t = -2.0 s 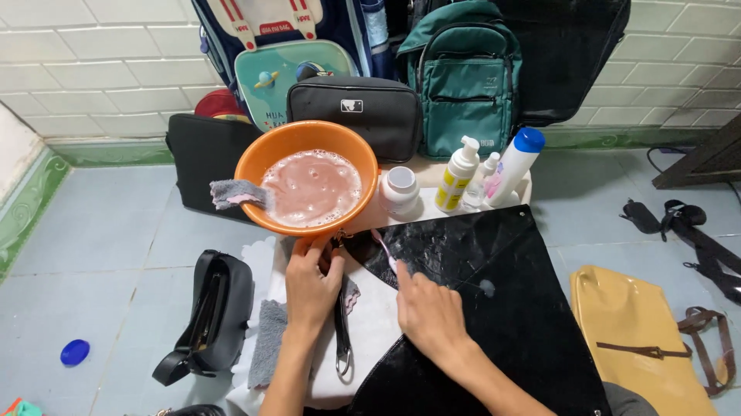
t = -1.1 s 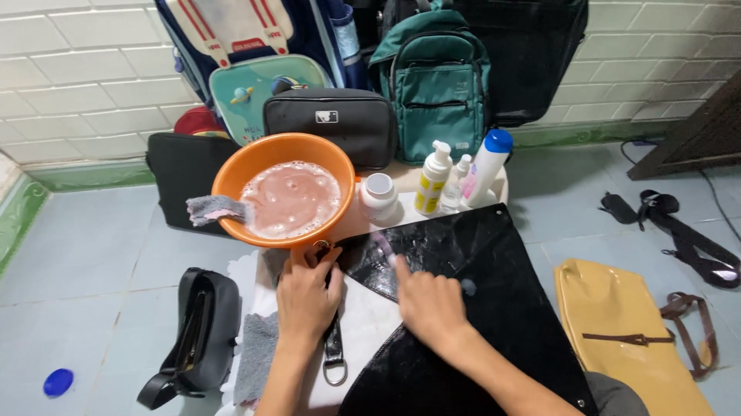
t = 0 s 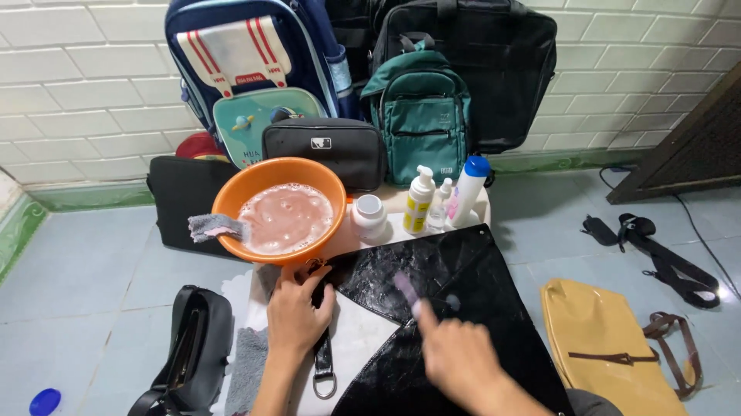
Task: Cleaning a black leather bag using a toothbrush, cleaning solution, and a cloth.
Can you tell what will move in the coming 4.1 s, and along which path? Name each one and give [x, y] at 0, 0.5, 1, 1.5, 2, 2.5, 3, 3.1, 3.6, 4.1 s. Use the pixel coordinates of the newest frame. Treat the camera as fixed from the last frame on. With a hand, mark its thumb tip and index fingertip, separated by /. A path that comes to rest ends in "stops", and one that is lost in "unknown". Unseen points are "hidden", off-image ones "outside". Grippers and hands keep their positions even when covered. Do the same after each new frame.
pink toothbrush: [408, 291] [391, 259] [347, 280] [410, 268] [425, 287] [404, 313] [350, 285] [348, 285] [357, 280] [415, 252]
right hand: [429, 342]/[425, 307] [395, 308]/[395, 276] [368, 323]/[365, 293] [424, 324]/[420, 288] [456, 331]/[448, 301] [438, 359]/[438, 316] [372, 328]/[373, 291] [370, 334]/[370, 293] [386, 323]/[384, 288] [425, 289]/[428, 265]

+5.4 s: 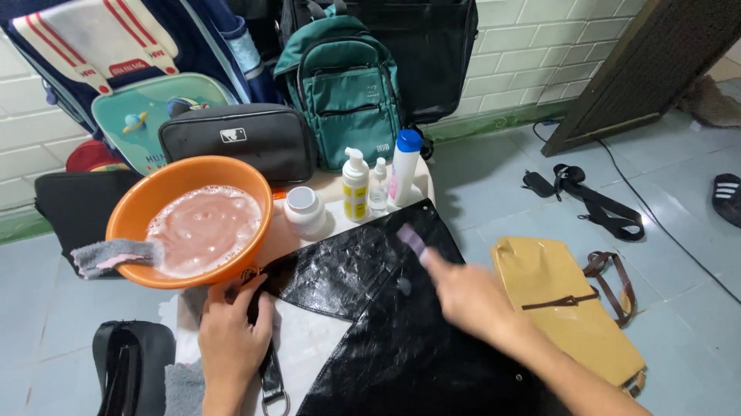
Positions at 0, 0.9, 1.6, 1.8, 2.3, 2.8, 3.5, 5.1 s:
pink toothbrush: [413, 243] [424, 217] [418, 223] [388, 237] [403, 236] [398, 268] [440, 218] [380, 267]
small clear spray bottle: [377, 187] [377, 187] [377, 187] [377, 187] [377, 187] [377, 187] [377, 187] [373, 165]
left hand: [265, 300]/[259, 278] [265, 299]/[258, 277] [272, 294]/[266, 282] [268, 300]/[262, 280] [269, 298]/[264, 279] [268, 298]/[261, 278] [266, 299]/[259, 278] [334, 133]/[334, 115]
right hand: [442, 283]/[428, 257] [432, 258]/[432, 242] [420, 260]/[422, 243] [413, 270]/[406, 254] [412, 275]/[408, 259] [448, 281]/[422, 268] [463, 264]/[446, 237] [414, 314]/[396, 282]

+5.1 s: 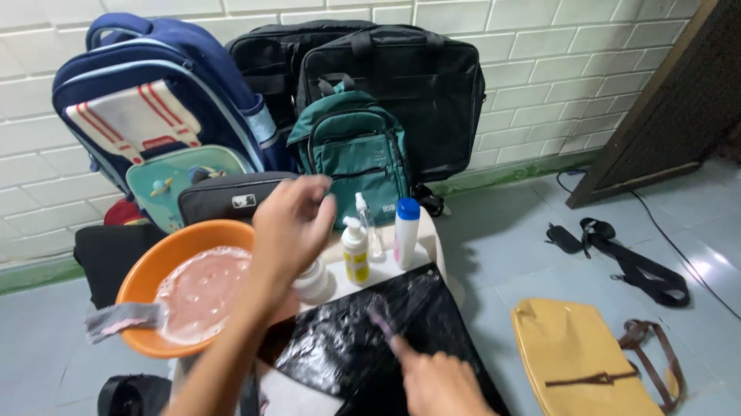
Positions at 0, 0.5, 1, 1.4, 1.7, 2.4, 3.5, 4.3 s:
pink toothbrush: [383, 326] [386, 324] [389, 323] [394, 305] [398, 296] [416, 317] [367, 379] [388, 359]
small clear spray bottle: [369, 228] [358, 227] [383, 235] stops
left hand: [327, 203]/[327, 186] [370, 208]/[359, 195] [387, 224]/[382, 208] [388, 233]/[382, 215] [396, 233]/[388, 211] [271, 377]/[274, 365] [273, 369]/[269, 343] [272, 365]/[270, 340]

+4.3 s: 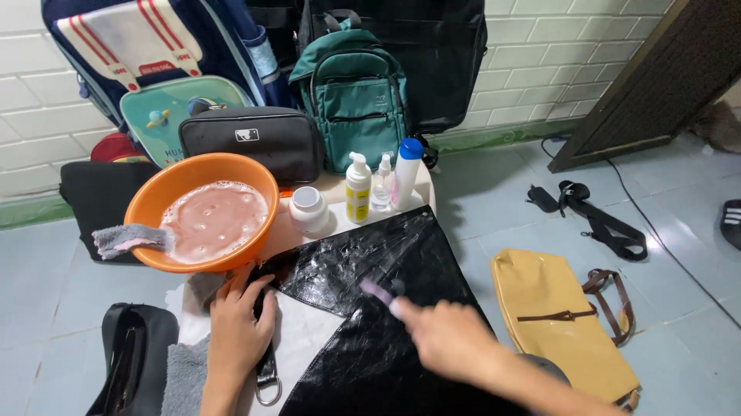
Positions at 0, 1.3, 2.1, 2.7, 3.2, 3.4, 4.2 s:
pink toothbrush: [381, 296] [420, 233] [358, 253] [310, 271] [329, 255] [392, 237] [412, 249]
right hand: [419, 331]/[401, 309] [437, 268]/[436, 254] [385, 291]/[377, 258] [334, 313]/[329, 278] [354, 293]/[346, 264] [412, 274]/[408, 249] [443, 276]/[427, 265]

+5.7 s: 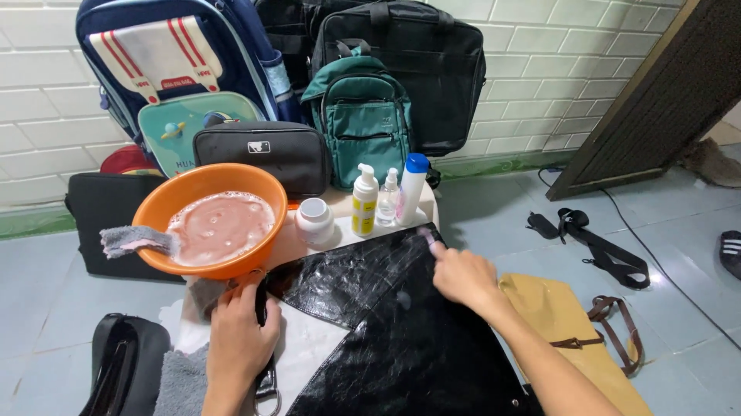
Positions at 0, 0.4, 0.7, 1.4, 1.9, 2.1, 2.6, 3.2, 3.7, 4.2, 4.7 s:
pink toothbrush: [430, 239] [391, 253] [362, 267] [334, 286] [401, 278] [397, 296] [447, 276] [432, 264] [448, 251] [417, 299] [422, 284]
right hand: [445, 264]/[440, 256] [409, 287]/[407, 275] [387, 299]/[377, 293] [364, 322]/[352, 288] [431, 311]/[398, 267] [434, 338]/[416, 314] [473, 314]/[462, 295] [455, 300]/[448, 283] [469, 290]/[463, 262] [457, 353]/[436, 310] [446, 335]/[433, 286]

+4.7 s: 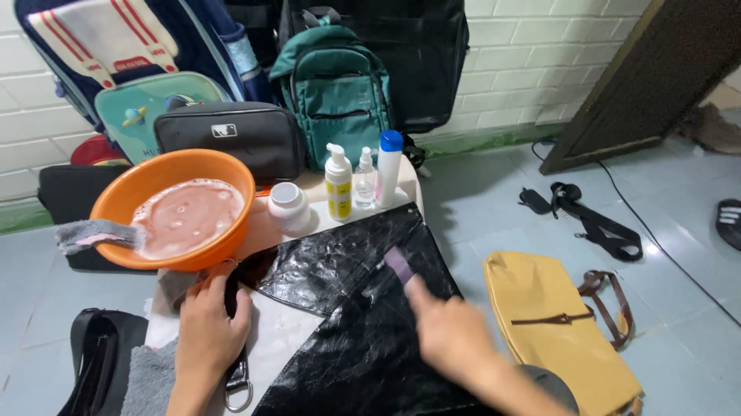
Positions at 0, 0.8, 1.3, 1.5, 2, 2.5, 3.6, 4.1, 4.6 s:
pink toothbrush: [401, 267] [354, 342] [315, 379] [350, 315] [316, 370] outside outside [375, 393] [369, 401]
left hand: [242, 295]/[231, 271] [243, 293]/[237, 267] outside outside outside outside/[284, 415] outside outside outside/[326, 414]
right hand: [426, 317]/[412, 268] [401, 398]/[378, 348] outside/[348, 387] [386, 376]/[374, 322] outside/[342, 371] outside outside outside outside

